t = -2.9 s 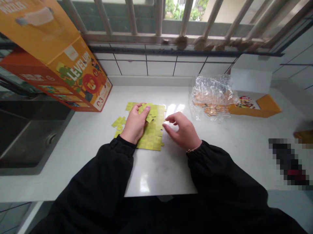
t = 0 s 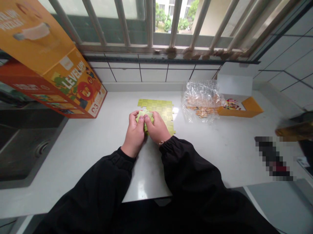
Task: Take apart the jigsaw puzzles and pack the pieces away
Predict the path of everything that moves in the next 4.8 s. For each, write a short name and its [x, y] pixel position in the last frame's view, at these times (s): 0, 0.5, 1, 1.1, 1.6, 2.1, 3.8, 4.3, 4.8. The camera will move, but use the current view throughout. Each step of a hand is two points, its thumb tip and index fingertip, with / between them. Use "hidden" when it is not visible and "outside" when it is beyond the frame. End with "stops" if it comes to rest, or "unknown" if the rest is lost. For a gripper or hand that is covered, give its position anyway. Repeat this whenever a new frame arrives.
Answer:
stack of green puzzle pieces: [145, 120] [158, 115] [173, 110] [174, 110] [196, 103] [184, 106] hidden [149, 119] [139, 113]
clear plastic bag: [202, 97] [202, 97] [202, 96] [203, 96] [202, 98] [191, 96] hidden [159, 121] [150, 117]
right hand: [144, 116]/[146, 115] [153, 109]/[158, 103] [176, 104]/[188, 98] [178, 104]/[191, 99] [200, 98]/[198, 98] [185, 99]/[183, 100] unknown

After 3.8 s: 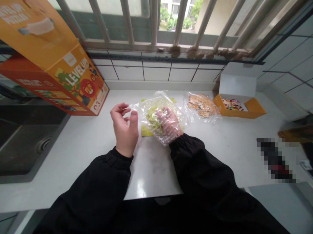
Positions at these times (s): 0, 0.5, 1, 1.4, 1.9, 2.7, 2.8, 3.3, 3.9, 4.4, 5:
stack of green puzzle pieces: hidden [152, 118] [141, 111] [128, 109] [116, 106] stops
green jigsaw puzzle section: [159, 118] [159, 118] [159, 118] [159, 118] [159, 118] [160, 117] [160, 117] [162, 116] [164, 120] [166, 120] [163, 126]
clear plastic bag: hidden [162, 120] [153, 116] [139, 114] [123, 113] stops
left hand: [137, 115]/[126, 106] [158, 121]/[162, 116] [150, 116]/[151, 115] [140, 113]/[139, 113] [111, 105]/[100, 100] [170, 138]/[171, 128] [170, 138]/[171, 128] [172, 136]/[175, 127] [162, 129]/[160, 121] [155, 122]/[149, 114] [156, 117]/[155, 119]

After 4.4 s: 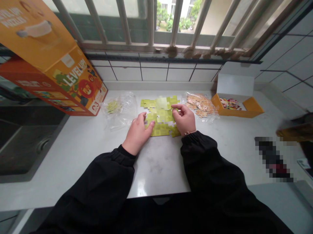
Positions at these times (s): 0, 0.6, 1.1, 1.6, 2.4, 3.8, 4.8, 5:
green jigsaw puzzle section: [160, 120] [156, 125] [158, 123] [158, 123] [159, 122] [160, 119] [150, 120] [145, 114]
left hand: [153, 122]/[147, 114] [153, 117]/[153, 118] [158, 122]/[157, 118] [159, 123]/[159, 119] [152, 116]/[149, 122] [152, 117]/[152, 121] [152, 116]/[149, 117] [146, 112]/[144, 114]
right hand: [173, 111]/[171, 108] [160, 119]/[157, 118] [161, 115]/[162, 115] [162, 114]/[163, 118] [169, 108]/[171, 113] [172, 106]/[174, 108] [162, 120]/[163, 117] [159, 137]/[161, 124]

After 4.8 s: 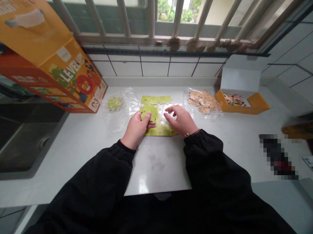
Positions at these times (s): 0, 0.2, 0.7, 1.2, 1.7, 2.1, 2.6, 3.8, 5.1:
green jigsaw puzzle section: [152, 116] [146, 111] [138, 106] [136, 106] [141, 109] [141, 109] [154, 115] [151, 112] [150, 112]
left hand: [153, 113]/[150, 113] [147, 109]/[144, 111] [140, 107]/[138, 108] [137, 107]/[136, 108] [144, 110]/[142, 110] [144, 109]/[141, 110] [148, 109]/[150, 113] [151, 110]/[148, 109] [148, 110]/[147, 111]
right hand: [163, 117]/[164, 113] [160, 135]/[162, 122] [165, 131]/[163, 120] [171, 117]/[170, 113] [157, 133]/[160, 117] [160, 128]/[158, 116] [159, 122]/[159, 112] [163, 114]/[164, 111] [156, 126]/[156, 120]

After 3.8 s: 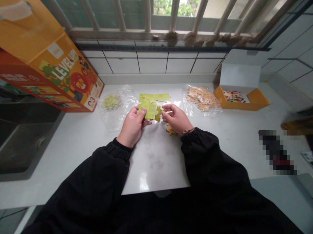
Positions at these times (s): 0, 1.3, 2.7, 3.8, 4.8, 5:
green jigsaw puzzle section: [149, 110] [148, 111] [149, 115] [152, 115] [155, 118] [154, 117]
left hand: [149, 108]/[146, 107] [146, 108]/[144, 109] [149, 112]/[150, 113] [150, 114]/[151, 114] [159, 118]/[156, 116] [156, 118]/[155, 116]
right hand: [161, 112]/[162, 109] [155, 125]/[154, 119] [168, 117]/[171, 110] [173, 133]/[177, 121] [158, 109]/[166, 108] [167, 104]/[171, 107]

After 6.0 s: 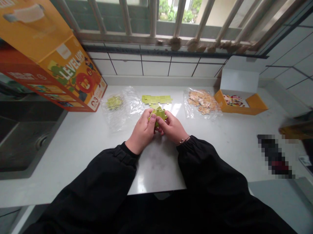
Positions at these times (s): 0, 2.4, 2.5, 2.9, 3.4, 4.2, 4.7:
stack of green puzzle pieces: [114, 102] [117, 111] [119, 112] [115, 108] [111, 111] stops
green jigsaw puzzle section: [158, 117] [120, 112] [120, 112] [116, 109] [111, 111] stops
clear plastic bag: [121, 108] [128, 115] [129, 115] [130, 115] [122, 114] stops
strip of green puzzle pieces: [156, 99] [156, 99] [156, 99] [156, 99] [157, 101] [165, 116] [164, 113]
left hand: [157, 116]/[157, 113] [120, 112]/[119, 105] [122, 112]/[120, 105] [117, 111]/[116, 103] [154, 128]/[155, 130] [162, 113]/[160, 107] [156, 110]/[158, 108]

